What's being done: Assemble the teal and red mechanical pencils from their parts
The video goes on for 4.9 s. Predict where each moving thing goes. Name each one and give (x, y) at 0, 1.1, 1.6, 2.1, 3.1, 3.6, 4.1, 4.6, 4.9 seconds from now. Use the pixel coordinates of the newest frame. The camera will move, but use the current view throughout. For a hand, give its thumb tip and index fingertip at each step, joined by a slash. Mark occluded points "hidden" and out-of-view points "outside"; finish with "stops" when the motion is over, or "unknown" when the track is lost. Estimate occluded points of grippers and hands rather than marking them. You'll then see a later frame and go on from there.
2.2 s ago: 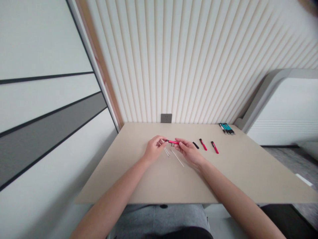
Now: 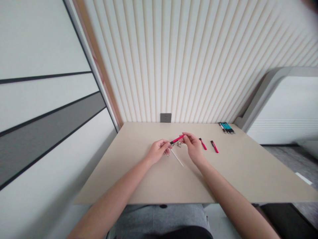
red pencil barrel with black clip: (177, 139) (176, 140) (177, 141) (178, 140) (170, 142) (163, 138) (165, 140) (163, 138) (168, 141)
left hand: (170, 144)/(171, 146) (169, 143)/(170, 148) (169, 144)/(168, 147) (165, 140)/(164, 142) (169, 143)/(170, 145) (161, 136)/(162, 136) (162, 138)/(163, 139) (158, 135)/(160, 136) (164, 141)/(165, 140)
right hand: (185, 136)/(183, 134) (184, 137)/(182, 135) (184, 140)/(180, 137) (185, 137)/(184, 136) (173, 145)/(172, 145) (174, 145)/(172, 144) (178, 143)/(175, 143) stops

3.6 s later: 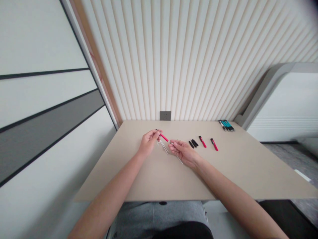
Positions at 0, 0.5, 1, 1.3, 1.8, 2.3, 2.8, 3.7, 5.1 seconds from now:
red pencil barrel with black clip: (162, 135) (165, 138) (162, 136) (168, 139) (169, 141) (169, 142) (169, 141) (149, 131) (165, 158)
small white cap piece: hidden (174, 142) (176, 140) (176, 142) (173, 142) (171, 143) (171, 143) (179, 148) (179, 150)
left hand: (160, 134)/(161, 134) (162, 136)/(163, 137) (158, 133)/(159, 134) (163, 139)/(164, 138) (169, 144)/(169, 143) (170, 145)/(171, 144) (170, 145)/(172, 145) (144, 127)/(146, 130) (153, 131)/(152, 131)
right hand: (174, 143)/(172, 142) (177, 141)/(175, 141) (179, 141)/(177, 140) (179, 142)/(177, 140) (177, 144)/(177, 143) (174, 145)/(173, 144) (173, 146)/(172, 145) (180, 151)/(180, 152) (164, 163)/(163, 160)

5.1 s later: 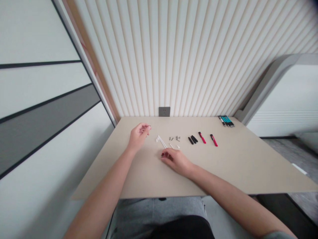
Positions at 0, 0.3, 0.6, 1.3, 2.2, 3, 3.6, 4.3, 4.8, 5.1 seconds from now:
red pencil barrel with black clip: (163, 155) (166, 149) (175, 139) (173, 141) (163, 154) (163, 152) (163, 154) (164, 156) stops
left hand: (151, 128)/(150, 127) (153, 129)/(153, 128) (156, 133)/(157, 132) (159, 137)/(159, 136) (154, 151)/(155, 153) (155, 153)/(157, 156) (155, 154)/(159, 152) (154, 153)/(157, 154) stops
right hand: (163, 160)/(162, 157) (166, 154)/(164, 152) (176, 142)/(171, 137) (176, 143)/(170, 139) (167, 158)/(162, 155) (169, 156)/(161, 152) (168, 157)/(161, 151) (177, 143)/(174, 144) (157, 140)/(161, 142) (158, 138)/(160, 141)

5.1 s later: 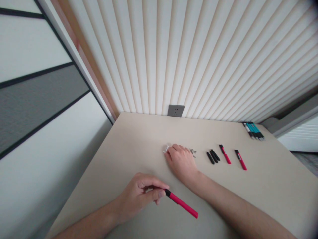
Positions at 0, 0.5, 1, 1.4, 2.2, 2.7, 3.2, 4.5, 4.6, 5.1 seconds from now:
red pencil barrel with black clip: (181, 204) (170, 166) (172, 166) (176, 171) (188, 156) (177, 148) (183, 157) (180, 153) (180, 152) (181, 160)
long white refill tube: (190, 173) (190, 173) (190, 173) (190, 173) (190, 173) (190, 173) (190, 173) (190, 173) (187, 167) (197, 157)
small white cap piece: (194, 166) (194, 166) (194, 166) (194, 166) (194, 166) (194, 165) (196, 159) hidden hidden hidden
short white plunger piece: (166, 151) (189, 164) (190, 169) hidden hidden hidden hidden hidden hidden hidden
left hand: (165, 192)/(169, 193) (157, 167)/(159, 164) (159, 169)/(161, 163) (164, 172)/(165, 166) (176, 163)/(177, 160) (168, 156)/(167, 152) (173, 161)/(171, 157) (176, 167)/(176, 161) (175, 164)/(173, 158) (173, 164)/(172, 157)
right hand: (167, 152)/(169, 155) (195, 167)/(193, 166) (198, 174)/(193, 172) (198, 179)/(190, 175) (202, 161)/(196, 151) (196, 170)/(195, 167) (203, 165)/(199, 162) (190, 174)/(188, 170) (190, 176)/(188, 174) (203, 164)/(198, 160)

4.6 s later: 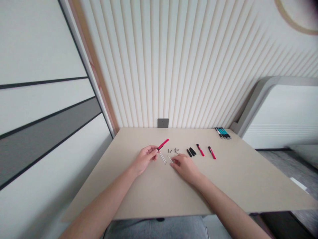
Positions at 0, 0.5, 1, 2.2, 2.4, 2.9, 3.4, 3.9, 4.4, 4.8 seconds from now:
red pencil barrel with black clip: (163, 144) (165, 152) (167, 152) (167, 152) stops
long white refill tube: (172, 161) (179, 152) (185, 147) (181, 152) (182, 156) stops
right hand: (173, 164)/(172, 163) (180, 153)/(178, 153) (188, 146)/(190, 143) (178, 154)/(179, 154) (177, 157)/(175, 156) (177, 158)/(174, 160) (177, 158)/(174, 158) stops

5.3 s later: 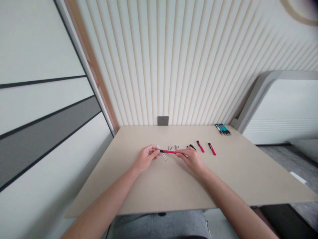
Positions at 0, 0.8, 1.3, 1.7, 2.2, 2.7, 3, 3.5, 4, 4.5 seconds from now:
red pencil barrel with black clip: (168, 151) (168, 152) (168, 154) (165, 151) (164, 151) (165, 153) (164, 154) (163, 151) (161, 148) (160, 146)
long white refill tube: (182, 154) (182, 154) (180, 155) (178, 152) (176, 152) (178, 154) (177, 155) (175, 151) (174, 148) (173, 145)
right hand: (177, 154)/(175, 153) (178, 153)/(175, 153) (176, 155)/(173, 153) (178, 153)/(174, 145) (175, 153)/(173, 147) (174, 155)/(170, 155) (173, 158)/(170, 151) (189, 145)/(186, 145) (183, 146)/(180, 144) (187, 147)/(184, 145)

